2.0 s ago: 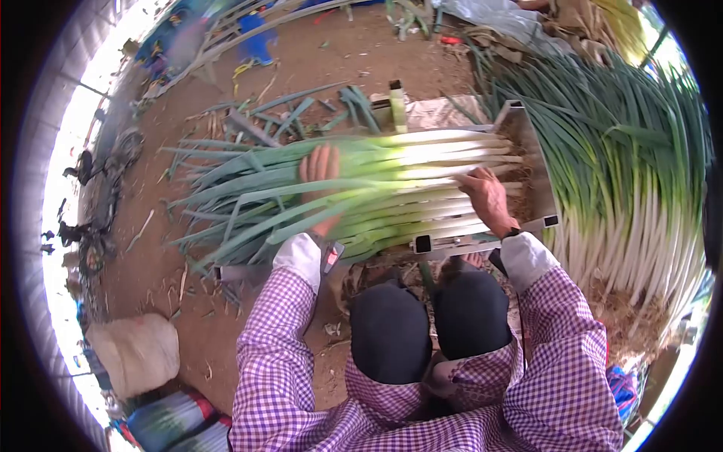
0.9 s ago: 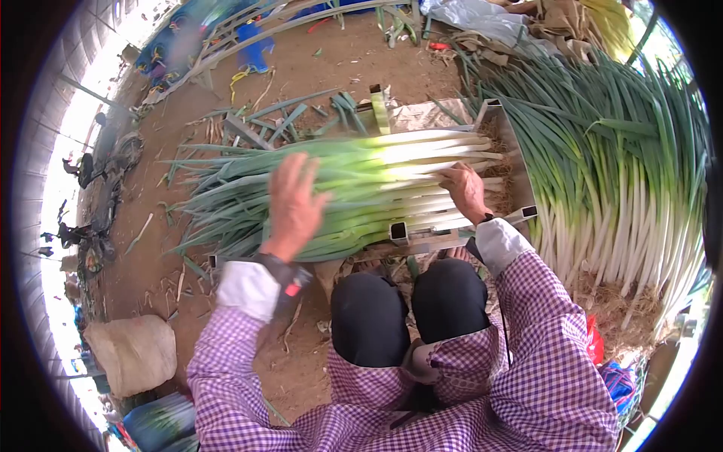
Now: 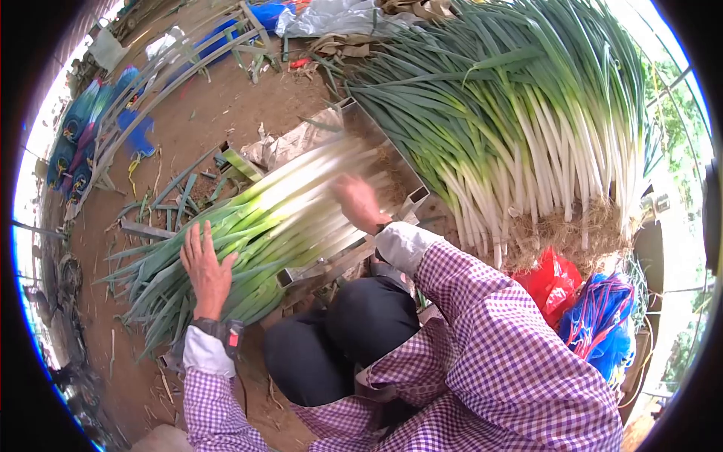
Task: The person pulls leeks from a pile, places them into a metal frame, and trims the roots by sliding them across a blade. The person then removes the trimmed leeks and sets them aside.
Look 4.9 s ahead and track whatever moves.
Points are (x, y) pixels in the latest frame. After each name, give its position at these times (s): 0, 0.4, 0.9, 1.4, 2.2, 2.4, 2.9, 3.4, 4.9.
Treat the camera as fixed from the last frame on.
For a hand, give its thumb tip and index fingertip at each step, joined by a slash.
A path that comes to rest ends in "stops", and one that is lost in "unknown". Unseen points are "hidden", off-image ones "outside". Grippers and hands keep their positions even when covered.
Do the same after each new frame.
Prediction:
bunch of leeks: hidden hidden hidden hidden (617, 129) (611, 129) (630, 138) (610, 133) (603, 121)
left hand: (228, 257)/(204, 222) (248, 245)/(222, 216) (246, 243)/(222, 216) (235, 244)/(212, 206) (500, 282)/(511, 236) (492, 283)/(502, 240) (492, 290)/(500, 252) (494, 294)/(500, 257) (496, 301)/(501, 270)
right hand: (339, 196)/(331, 192) (333, 183)/(331, 181) (346, 192)/(338, 184) (530, 221)/(530, 210) (611, 179)/(613, 179) (602, 187)/(603, 184) (638, 184)/(642, 183) (624, 198)/(626, 195) (604, 175)/(616, 168)

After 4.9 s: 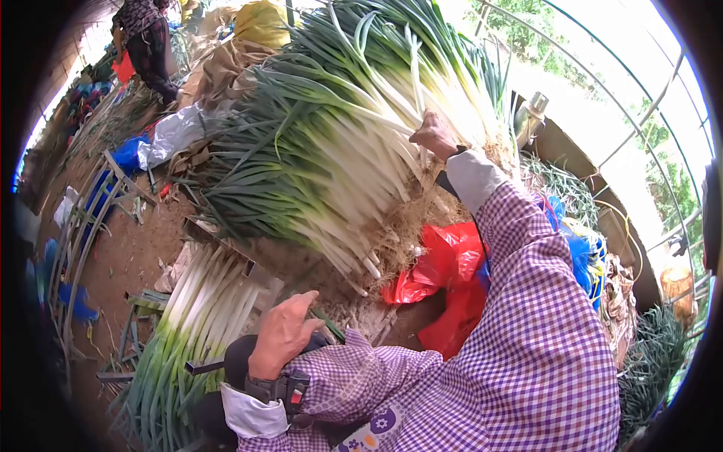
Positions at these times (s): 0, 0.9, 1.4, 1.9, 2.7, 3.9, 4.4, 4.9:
bunch of leeks: (382, 93) (364, 96) (358, 88) (347, 234) (362, 316) (122, 377) (172, 352) (174, 340)
left hand: (320, 323)/(313, 296) (319, 324)/(311, 296) (317, 317)/(308, 291) (346, 280)/(387, 256) (321, 308)/(354, 266) (109, 405)/(105, 384) (165, 361)/(180, 354) (170, 360)/(183, 350)
right hand: (412, 138)/(424, 121) (418, 140)/(417, 121) (409, 150)/(420, 122) (439, 350)/(442, 293) (482, 409)/(478, 367) (182, 316)/(160, 304) (226, 268)/(213, 267) (203, 324)/(166, 298)

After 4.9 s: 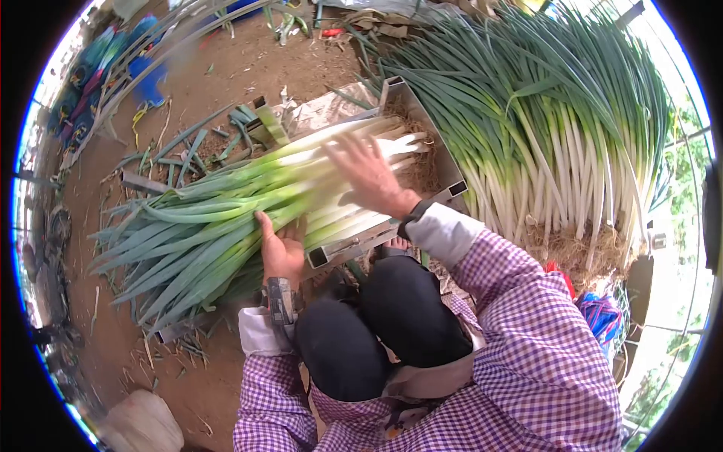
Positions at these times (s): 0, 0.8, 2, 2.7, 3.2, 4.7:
bunch of leeks: (282, 192) (268, 192) (290, 189) (283, 192) (294, 187) (282, 189)
left hand: (256, 212)/(276, 206) (297, 217)/(270, 175) (285, 235)/(259, 184) stops
right hand: (341, 200)/(324, 142) (338, 192)/(322, 151) (348, 184)/(348, 148) (362, 153)/(364, 132) (379, 185)/(375, 179) (391, 170)/(396, 152)

